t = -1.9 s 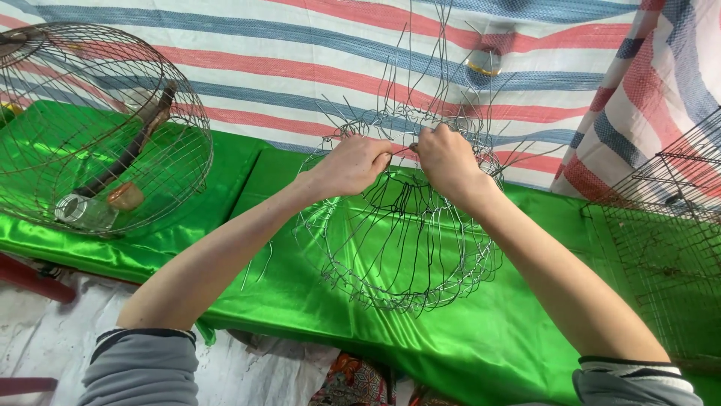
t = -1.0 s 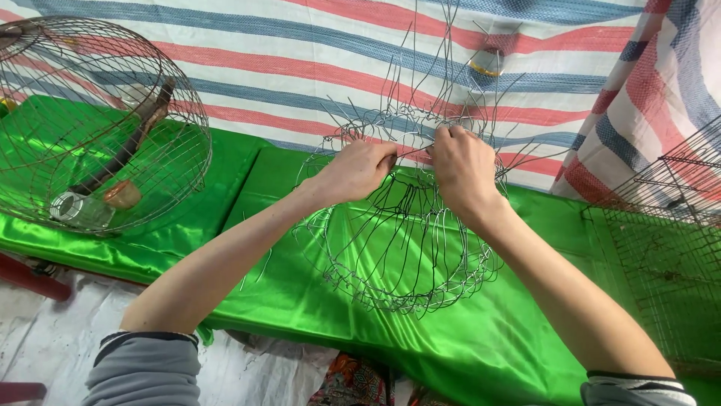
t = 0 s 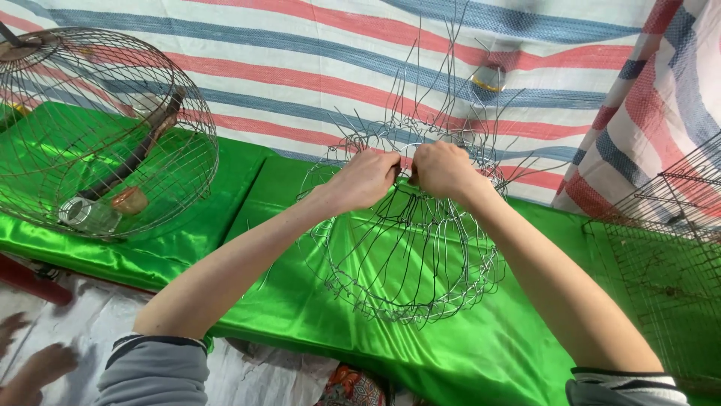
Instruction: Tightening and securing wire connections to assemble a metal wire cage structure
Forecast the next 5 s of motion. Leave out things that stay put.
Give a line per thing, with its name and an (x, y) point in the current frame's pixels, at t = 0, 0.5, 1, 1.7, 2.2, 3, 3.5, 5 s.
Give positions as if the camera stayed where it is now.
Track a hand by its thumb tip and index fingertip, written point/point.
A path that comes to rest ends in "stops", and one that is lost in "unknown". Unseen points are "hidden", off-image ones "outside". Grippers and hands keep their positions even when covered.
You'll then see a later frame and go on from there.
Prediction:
left hand: (389, 171)/(395, 181) (392, 173)/(399, 176) (371, 198)/(368, 196) (379, 189)/(378, 192) (379, 191)/(379, 194) (346, 221)/(347, 220) (362, 219)/(375, 224) (359, 229)/(379, 210)
right hand: (423, 171)/(421, 176) (405, 197)/(401, 193) (395, 183)/(394, 188) (399, 189)/(385, 196) (396, 192)/(388, 197) (395, 177)/(395, 183) (367, 194)/(402, 210) (370, 191)/(389, 205)

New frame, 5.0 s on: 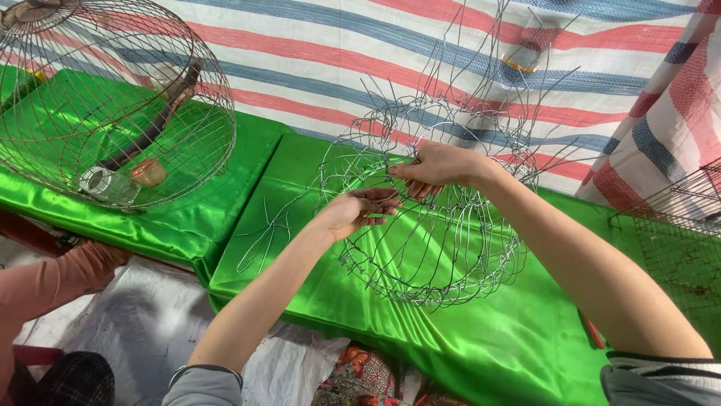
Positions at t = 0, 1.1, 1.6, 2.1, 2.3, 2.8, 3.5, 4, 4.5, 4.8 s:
left hand: (373, 211)/(395, 192) (372, 206)/(388, 194) (378, 189)/(383, 196) (377, 184)/(375, 199) (376, 183)/(373, 200) (375, 189)/(379, 195) (377, 179)/(380, 195) (373, 178)/(381, 188) (384, 172)/(389, 188) (385, 175)/(390, 188)
right hand: (388, 172)/(406, 188) (386, 174)/(400, 191) (387, 175)/(400, 191) (386, 168)/(400, 187) (392, 169)/(402, 187) (389, 168)/(403, 187) (393, 170)/(406, 186) (399, 154)/(414, 175) (388, 155)/(403, 184) (392, 163)/(405, 188)

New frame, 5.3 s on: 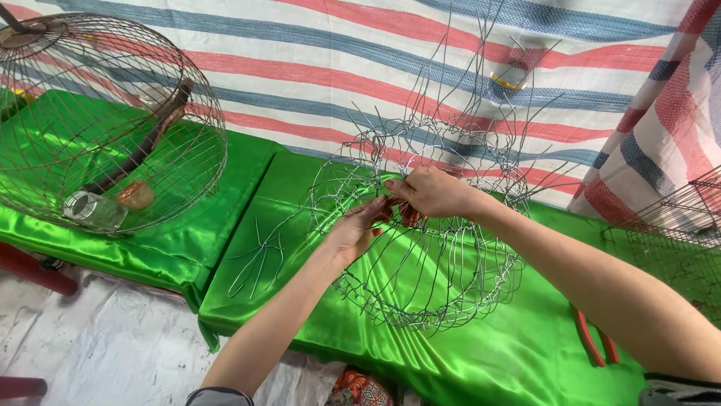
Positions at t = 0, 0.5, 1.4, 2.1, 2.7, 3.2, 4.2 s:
left hand: (384, 196)/(389, 209) (384, 197)/(386, 206) (383, 201)/(388, 208) (377, 213)/(380, 226) (375, 210)/(370, 219) (353, 240)/(367, 232) (343, 235)/(357, 228)

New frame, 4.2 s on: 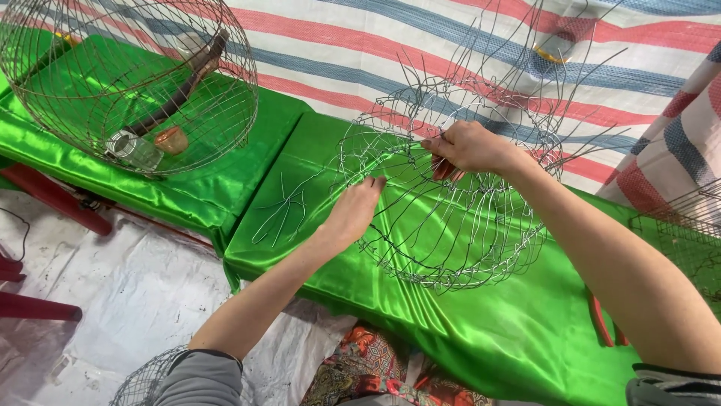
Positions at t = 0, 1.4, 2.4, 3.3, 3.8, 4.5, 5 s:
left hand: (367, 194)/(381, 189) (359, 200)/(365, 206) (357, 186)/(365, 191) (346, 211)/(354, 202) (347, 213)/(351, 206) (356, 212)/(358, 208) (356, 213)/(358, 210)
right hand: (424, 144)/(431, 168) (367, 238)/(363, 219) (358, 220)/(354, 220) (352, 219)/(350, 209) (514, 171)/(504, 165) (571, 196)/(583, 173) (556, 191)/(574, 155)

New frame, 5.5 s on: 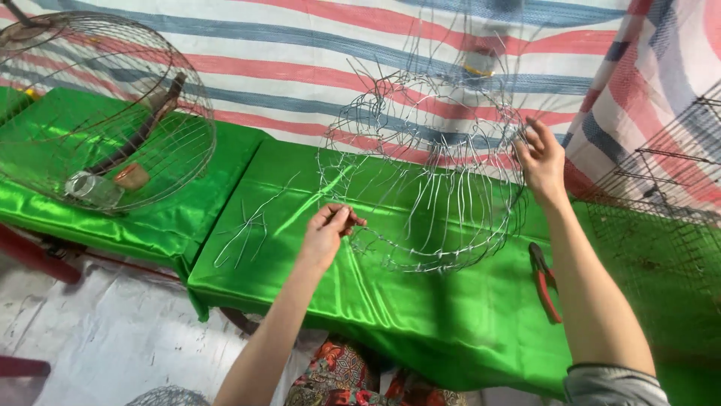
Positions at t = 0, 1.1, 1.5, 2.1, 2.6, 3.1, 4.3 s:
unfinished silver wire cage: (424, 169) (422, 182) (421, 183) (423, 184) (421, 182) (423, 183) (429, 181)
left hand: (347, 211)/(349, 211) (362, 224)/(358, 231) (357, 226)/(357, 235) (356, 226)/(356, 236) (354, 221)/(348, 239) (358, 220)/(353, 237) (353, 222)/(353, 235)
right hand: (514, 144)/(526, 118) (377, 226)/(379, 226) (355, 230)/(357, 223) (354, 228)/(356, 226) (357, 228)/(357, 227) stops

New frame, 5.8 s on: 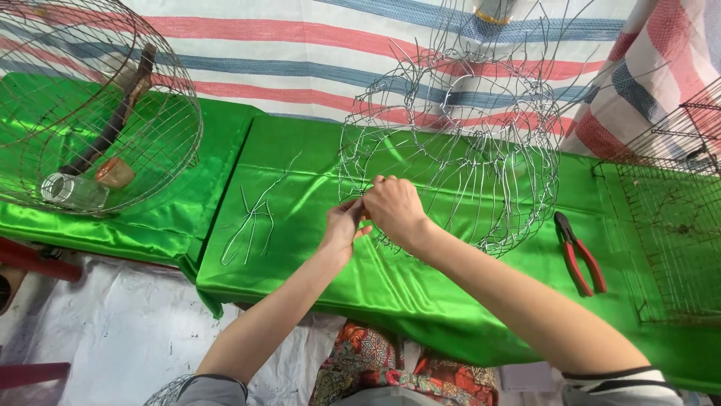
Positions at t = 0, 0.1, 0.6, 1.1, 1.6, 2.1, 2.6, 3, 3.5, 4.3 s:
left hand: (366, 196)/(372, 202) (370, 195)/(373, 201) (372, 200)/(376, 207) (374, 207)/(374, 203) (379, 210)/(378, 208) (375, 202)/(382, 202) (378, 204)/(381, 200) (383, 208)/(384, 200) (379, 202)/(384, 199) (351, 180)/(356, 169)
right hand: (382, 202)/(381, 205) (381, 200)/(381, 204) (385, 199)/(381, 196) (384, 204)/(379, 197) (382, 203)/(376, 193) (392, 197)/(379, 180) (478, 213)/(467, 204) (394, 236)/(399, 204) (395, 180)/(403, 170) (386, 186)/(399, 170)

